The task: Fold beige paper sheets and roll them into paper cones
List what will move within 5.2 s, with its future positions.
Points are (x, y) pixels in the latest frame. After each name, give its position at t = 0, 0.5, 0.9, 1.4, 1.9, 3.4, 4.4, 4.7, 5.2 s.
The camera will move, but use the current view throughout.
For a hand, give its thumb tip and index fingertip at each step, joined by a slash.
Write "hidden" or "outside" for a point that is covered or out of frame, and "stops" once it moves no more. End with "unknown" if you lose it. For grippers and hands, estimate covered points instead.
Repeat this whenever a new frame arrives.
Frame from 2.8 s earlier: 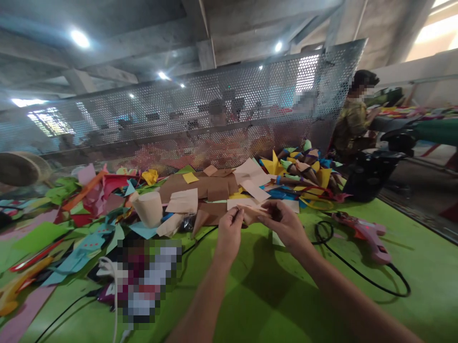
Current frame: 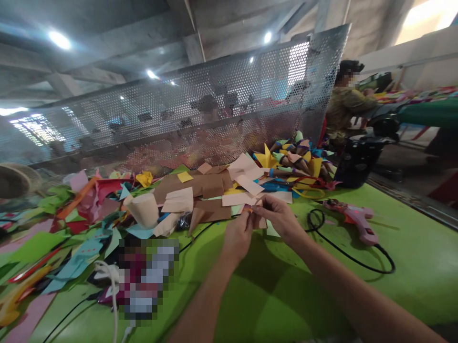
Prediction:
beige paper sheet: (255, 213) (261, 217) (259, 217) (258, 212) (252, 206) (247, 206) (235, 249) (241, 252) (241, 252)
yellow pencil: hidden hidden hidden hidden hidden hidden hidden (271, 199) (239, 249)
left hand: (251, 215)/(255, 217) (257, 217)/(260, 223) (253, 213)/(259, 217) (250, 212)/(255, 212) (245, 210)/(247, 219) (242, 212)/(241, 206) (232, 256)/(242, 246) (237, 258)/(244, 249) (235, 266)/(241, 260)
right hand: (253, 205)/(259, 211) (258, 197)/(264, 210) (252, 205)/(262, 212) (254, 202)/(261, 207) (251, 205)/(253, 207) (252, 206)/(253, 199) (283, 209)/(282, 211) (279, 203)/(277, 205) (252, 249)/(250, 252)

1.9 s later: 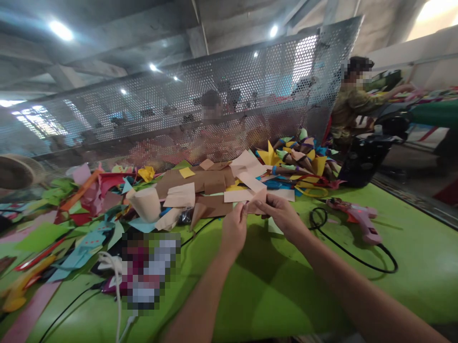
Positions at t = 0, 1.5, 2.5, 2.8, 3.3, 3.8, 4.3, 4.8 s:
beige paper sheet: (255, 203) (249, 203) (237, 245) (243, 248) (242, 248) (243, 246) stops
yellow pencil: hidden hidden hidden (274, 196) (240, 245) hidden hidden hidden
left hand: (247, 207)/(249, 216) (244, 208)/(243, 202) (233, 251)/(243, 242) (238, 254)/(245, 245) (236, 261)/(242, 256) (236, 257)/(247, 248) (238, 258)/(250, 249) (247, 254)/(250, 250)
right hand: (254, 201)/(256, 204) (255, 203)/(255, 196) (285, 206)/(284, 209) (281, 201)/(279, 202) (253, 246)/(251, 248) (259, 255)/(254, 255) (257, 254)/(254, 256) (256, 245)/(258, 249)

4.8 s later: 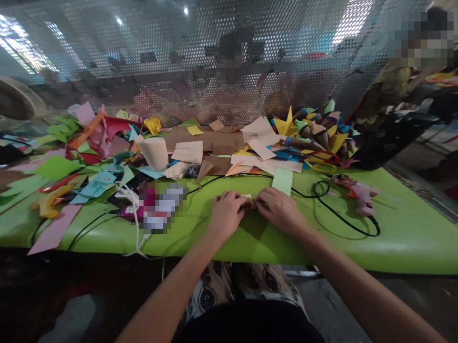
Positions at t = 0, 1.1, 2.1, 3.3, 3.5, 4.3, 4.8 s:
beige paper sheet: (248, 201) (247, 200) (246, 205) (150, 232) (202, 216) (251, 205) (249, 201)
yellow pencil: hidden (250, 204) (247, 197) hidden hidden (259, 197) (252, 208)
left hand: (247, 208)/(250, 205) (244, 193)/(248, 192) (238, 214)/(240, 213) (135, 249)/(141, 236) (184, 228)/(196, 216) (245, 224)/(251, 211) (252, 227)/(253, 212)
right hand: (257, 202)/(258, 206) (269, 203)/(259, 203) (260, 201)/(252, 199) unknown

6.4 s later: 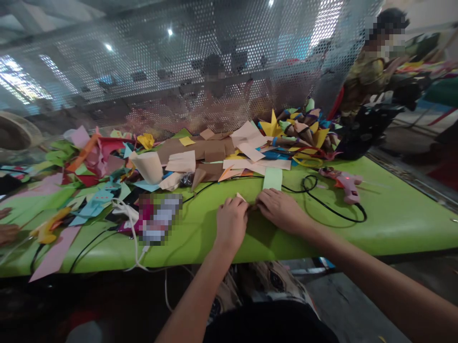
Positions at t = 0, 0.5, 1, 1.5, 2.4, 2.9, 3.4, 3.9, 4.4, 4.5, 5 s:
left hand: (248, 211)/(250, 210) (247, 207)/(250, 209) (246, 210)/(252, 208) (246, 217)/(252, 212) (248, 227)/(255, 211) (251, 225)/(254, 207) (250, 216)/(252, 204) (250, 211)/(252, 200) (250, 210)/(252, 197) (248, 210)/(250, 196) (247, 218)/(252, 203)
right hand: (259, 203)/(259, 206) (264, 209)/(256, 208) (265, 208)/(255, 207) (258, 208)/(257, 210) (260, 212)/(256, 212) (261, 212)/(254, 208) (263, 210)/(253, 203) (259, 210)/(253, 197) (259, 217)/(251, 202) (259, 216)/(251, 202) (256, 212)/(249, 200)

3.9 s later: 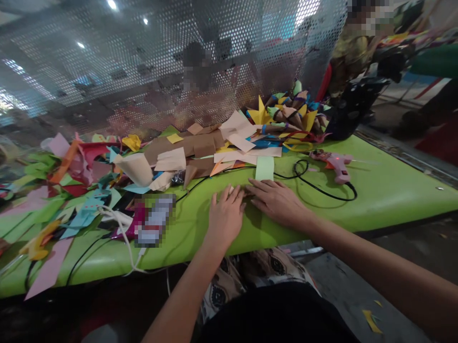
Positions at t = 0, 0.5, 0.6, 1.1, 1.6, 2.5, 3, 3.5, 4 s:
left hand: (244, 203)/(245, 191) (244, 202)/(246, 189) (242, 201)/(243, 188) (241, 210)/(245, 194) (240, 203)/(243, 191) (232, 198)/(235, 184) (235, 198)/(234, 184) (236, 199)/(234, 184) (237, 202)/(234, 187)
right hand: (253, 200)/(246, 188) (253, 208)/(244, 193) (253, 206)/(244, 193) (250, 203)/(242, 191) (252, 209)/(243, 191) (241, 200)/(238, 183) (239, 201)/(238, 182) (240, 202)/(237, 183) (241, 206)/(238, 185)

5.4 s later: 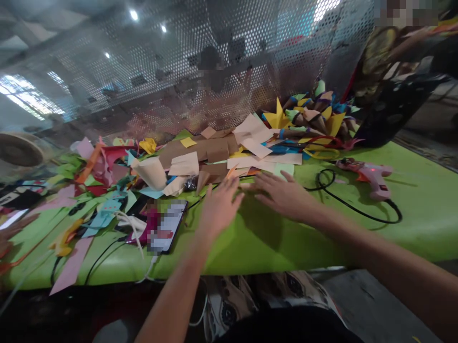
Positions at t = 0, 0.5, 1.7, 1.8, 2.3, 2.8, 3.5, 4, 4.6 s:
beige paper sheet: hidden (253, 184) (255, 175) stops
beige paper sheet: hidden hidden hidden hidden (237, 174) (251, 183) (250, 186) (250, 194) (245, 201)
left hand: (242, 195)/(240, 180) (243, 194)/(250, 173) (250, 172)/(252, 169) (245, 169)/(246, 162) (229, 175)/(230, 173) (254, 187)/(256, 191) (252, 193)/(246, 188) (245, 196)/(250, 193) (239, 217)/(247, 207)
right hand: (258, 196)/(253, 180) (269, 182)/(269, 179) (274, 187)/(272, 188) (274, 187)/(272, 188) (270, 188)/(270, 189) (258, 188)/(255, 179) (259, 189)/(261, 186) (260, 197)/(255, 192) (252, 211)/(254, 209)

